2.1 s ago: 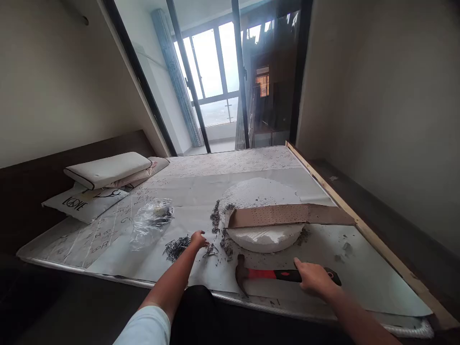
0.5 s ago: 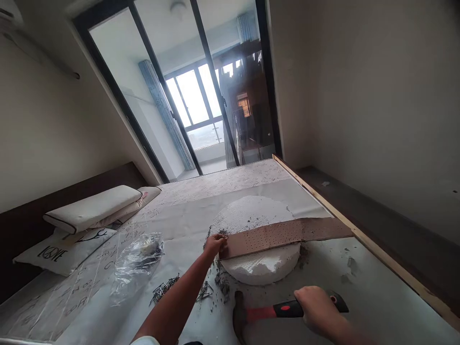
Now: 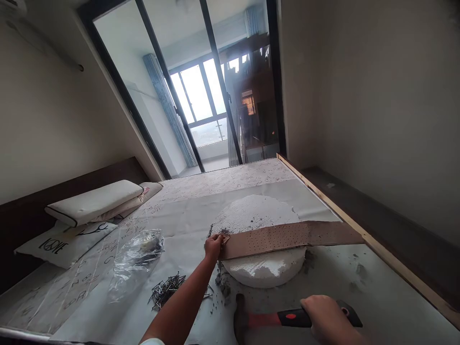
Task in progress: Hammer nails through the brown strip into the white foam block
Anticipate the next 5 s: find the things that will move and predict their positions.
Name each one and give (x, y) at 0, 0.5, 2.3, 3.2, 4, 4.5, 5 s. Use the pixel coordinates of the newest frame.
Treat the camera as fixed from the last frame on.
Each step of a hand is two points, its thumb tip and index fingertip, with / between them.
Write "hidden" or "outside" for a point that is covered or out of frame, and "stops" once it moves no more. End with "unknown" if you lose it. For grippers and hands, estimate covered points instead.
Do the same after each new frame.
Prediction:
red and black claw hammer: (280, 318) (280, 320) hidden (239, 241) (235, 250) (235, 259) (235, 261)

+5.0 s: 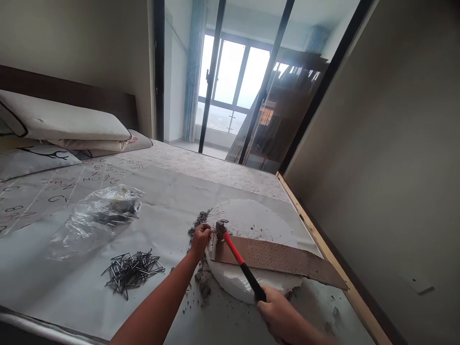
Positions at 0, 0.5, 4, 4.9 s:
red and black claw hammer: (242, 265) (250, 261) (256, 250) (256, 254)
left hand: (210, 231)/(211, 230) (210, 230)/(212, 230) (223, 237)/(224, 241) (225, 237)/(225, 242)
right hand: (259, 308)/(258, 303) (260, 306)/(260, 301) (261, 288)/(267, 292) (268, 298)/(270, 300)

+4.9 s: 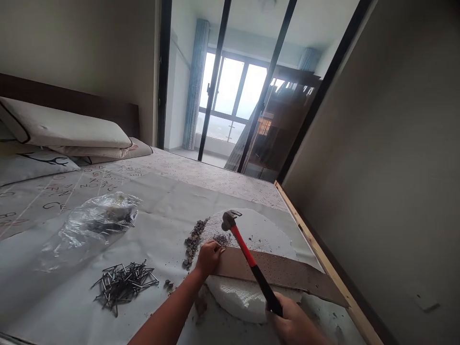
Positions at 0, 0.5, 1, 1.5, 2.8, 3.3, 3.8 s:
red and black claw hammer: (254, 266) (247, 274) (242, 280) (253, 283) (291, 306) (296, 301) (298, 299)
left hand: (223, 248)/(222, 254) (222, 249)/(223, 253) (211, 243)/(214, 244) unknown
right hand: (267, 315)/(269, 318) (263, 322)/(264, 318) (258, 332)/(253, 326) (262, 339)/(263, 339) outside outside outside

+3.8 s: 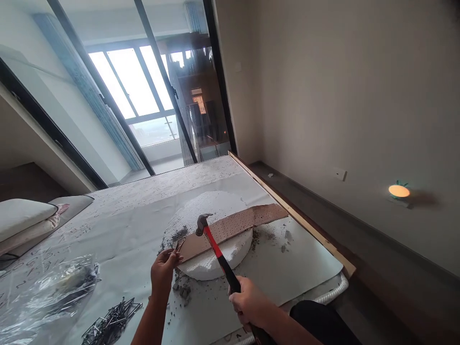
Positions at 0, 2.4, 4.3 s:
red and black claw hammer: (221, 257) (205, 258) (202, 274)
left hand: (177, 253)/(175, 251) (183, 251)/(186, 253) (151, 260)/(156, 250)
right hand: (230, 301)/(231, 293) (208, 285)/(221, 285) (205, 309)/(218, 310)

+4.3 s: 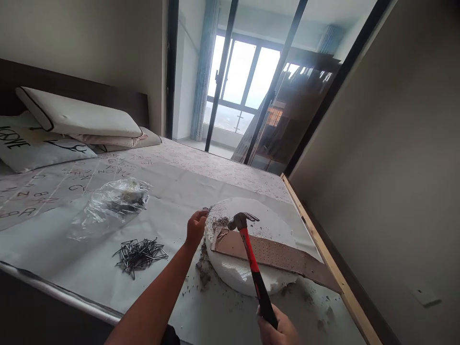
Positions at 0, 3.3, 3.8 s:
red and black claw hammer: (256, 272) hidden (252, 251)
left hand: (204, 219)/(209, 213) (230, 231)/(231, 235) (229, 231)/(230, 236)

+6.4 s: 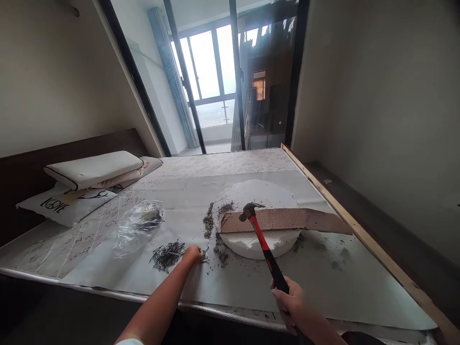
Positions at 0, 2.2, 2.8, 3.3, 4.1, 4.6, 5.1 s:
red and black claw hammer: (267, 251) (265, 232) (253, 220) (248, 223) (251, 225) (251, 225) (244, 233)
right hand: (269, 288)/(273, 291) (267, 259)/(274, 265) (261, 248)/(265, 250) (259, 248)/(261, 249) (262, 252)/(264, 253) (262, 254)/(262, 253) (260, 261)/(257, 257)

